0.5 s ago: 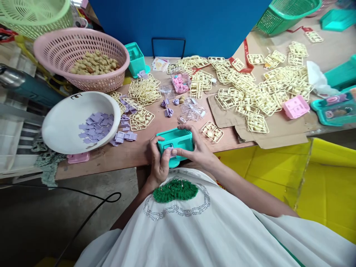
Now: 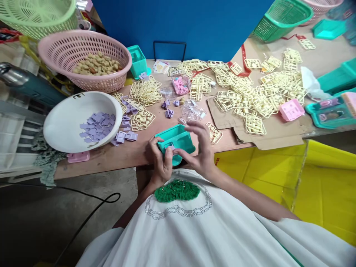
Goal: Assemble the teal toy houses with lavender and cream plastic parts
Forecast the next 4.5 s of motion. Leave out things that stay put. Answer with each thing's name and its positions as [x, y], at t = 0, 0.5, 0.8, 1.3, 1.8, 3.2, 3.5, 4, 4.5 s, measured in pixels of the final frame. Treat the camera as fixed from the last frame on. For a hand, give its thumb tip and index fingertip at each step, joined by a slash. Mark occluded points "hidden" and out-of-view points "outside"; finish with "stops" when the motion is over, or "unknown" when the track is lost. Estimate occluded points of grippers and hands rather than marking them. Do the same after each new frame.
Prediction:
lavender plastic part: [170, 149] [170, 148] [171, 146] [176, 154] [170, 137] [180, 116] [171, 121] [172, 119] [167, 133]
left hand: [167, 147]/[163, 142] [167, 144]/[164, 141] [164, 140]/[162, 139] [171, 151]/[167, 147] [163, 134]/[165, 128] [169, 142]/[165, 124] [171, 140]/[169, 136] [170, 142]/[165, 131] [172, 150]/[160, 127]
right hand: [174, 147]/[180, 130] [176, 148]/[173, 150] [175, 147]/[172, 148] [175, 152]/[181, 127] [170, 147]/[167, 129] [180, 120]/[178, 112] [171, 125]/[172, 118] [171, 124]/[173, 117] [170, 136]/[164, 125]

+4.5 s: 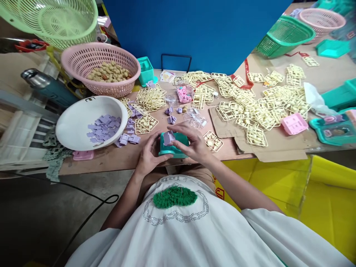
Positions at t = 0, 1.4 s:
right hand: [170, 142]/[166, 130] [167, 144]/[161, 141]

